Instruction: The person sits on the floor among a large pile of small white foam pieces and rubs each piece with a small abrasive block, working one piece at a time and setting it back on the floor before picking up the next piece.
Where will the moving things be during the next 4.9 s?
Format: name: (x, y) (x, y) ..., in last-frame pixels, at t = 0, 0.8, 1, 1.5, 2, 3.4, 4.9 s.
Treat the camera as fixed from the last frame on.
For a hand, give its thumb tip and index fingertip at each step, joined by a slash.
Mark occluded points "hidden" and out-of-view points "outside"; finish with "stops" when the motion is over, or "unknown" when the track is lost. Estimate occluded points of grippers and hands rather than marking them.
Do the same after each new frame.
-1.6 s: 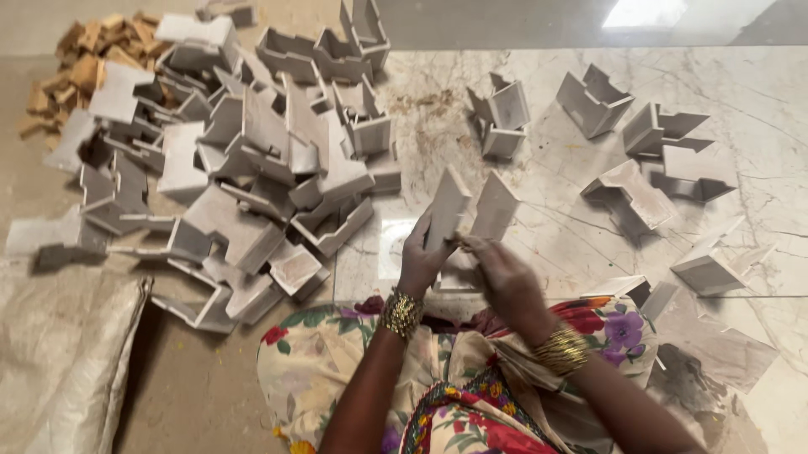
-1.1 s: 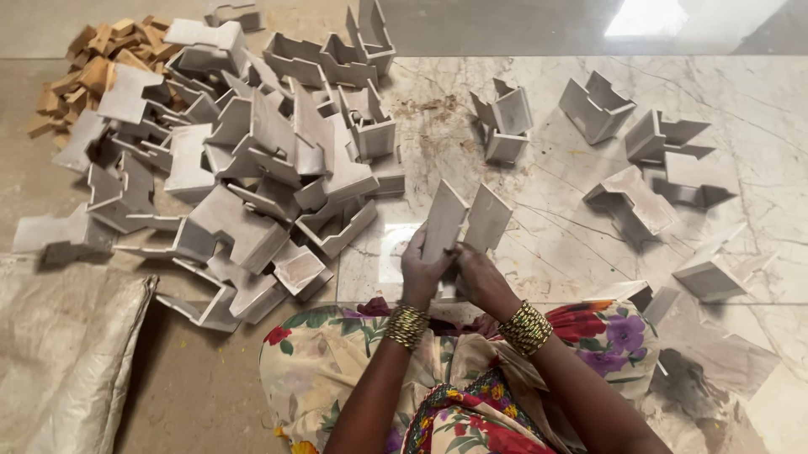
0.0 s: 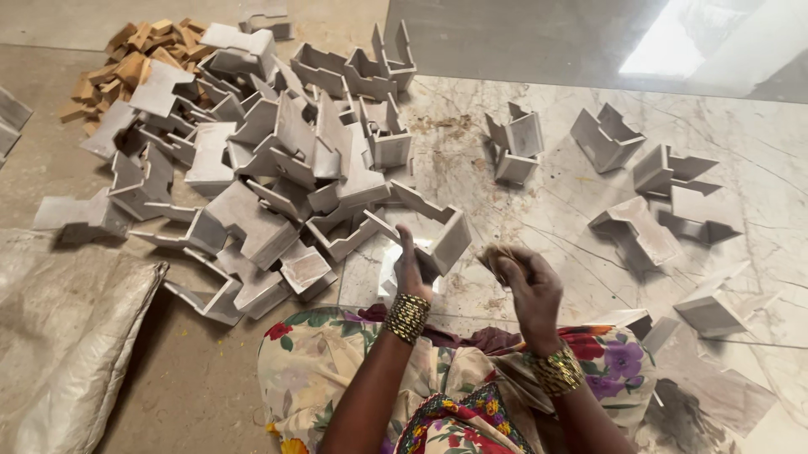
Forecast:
white U-shaped foam piece: (423, 232) (439, 247) (447, 257) (450, 249) (439, 234) (476, 250) (453, 251)
small brown abrasive block: (496, 259) (452, 287) (481, 231) (479, 255) (464, 270) (539, 244) (522, 252)
left hand: (400, 233)/(421, 239) (420, 240)/(431, 234) (433, 242)/(447, 236) (420, 235)/(438, 228) (423, 244)/(424, 235) (402, 239)/(424, 235) (438, 255)/(403, 230)
right hand: (506, 258)/(505, 245) (456, 279)/(444, 278) (487, 241)/(478, 234) (494, 246)/(478, 247) (480, 268)/(468, 270) (540, 247)/(534, 244) (523, 250)/(519, 241)

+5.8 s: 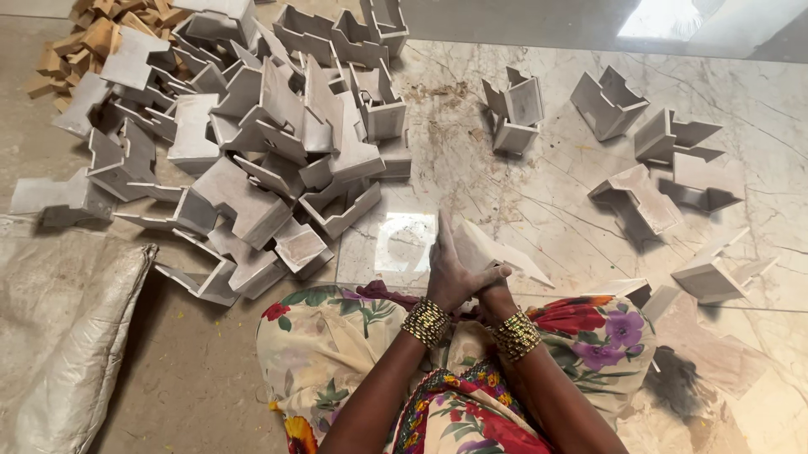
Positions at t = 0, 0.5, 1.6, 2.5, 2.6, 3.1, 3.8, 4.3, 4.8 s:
white U-shaped foam piece: (492, 255) (466, 235) (463, 252) (395, 201) (395, 200) (389, 189) stops
small brown abrasive block: (510, 231) (503, 233) (481, 226) (390, 227) (405, 205) (395, 202) (514, 193) (609, 203) (515, 242)
pinkish-white U-shaped foam piece: (636, 202) (636, 202) (636, 202) (636, 202) (636, 202) (636, 202) (636, 202) (587, 209) (484, 221)
left hand: (508, 273)/(439, 210) (456, 216)/(447, 239) (433, 232)/(449, 225) (376, 229)/(385, 232) (377, 229)/(376, 234) (345, 213)/(354, 222) (441, 215)/(420, 214) (487, 236)/(485, 237) (411, 203)/(459, 211)
right hand: (465, 265)/(460, 261) (496, 237)/(487, 220) (479, 232)/(478, 226) (399, 219)/(393, 214) (409, 208)/(403, 204) (395, 192)/(390, 201) (512, 188)/(508, 187) (599, 191)/(600, 191) (519, 244)/(512, 238)

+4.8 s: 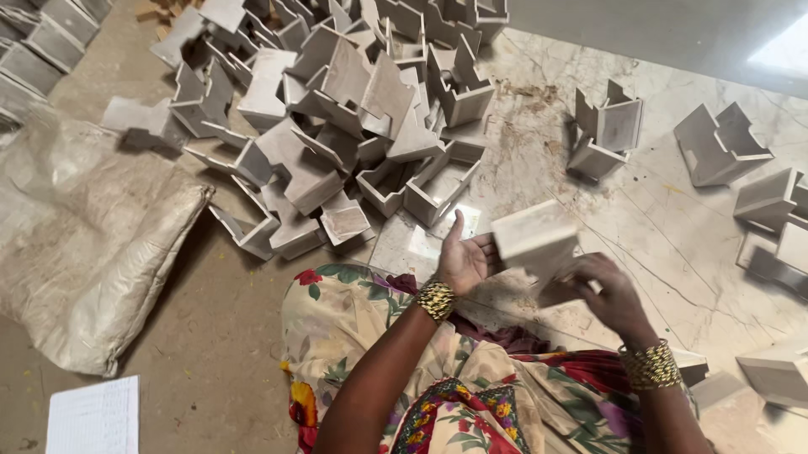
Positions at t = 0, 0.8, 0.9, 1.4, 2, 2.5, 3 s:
small brown abrasive block: (566, 280) (574, 256) (572, 269) (562, 285) (543, 284) (531, 285) (529, 285)
pinkish-white U-shaped foam piece: (537, 246) (524, 254) (521, 252) (525, 254) (510, 264) stops
left hand: (464, 210)/(513, 229) (496, 247)/(503, 251) (495, 246)/(500, 248) (508, 262)/(505, 254) (494, 288)/(490, 281) (493, 289)/(490, 281) (481, 278)/(474, 260)
right hand: (570, 284)/(564, 276) (577, 257)/(576, 255) (574, 269)/(573, 266) (557, 268)/(553, 265) (544, 281)/(546, 267) (525, 280)/(534, 273) (534, 285)/(533, 275)

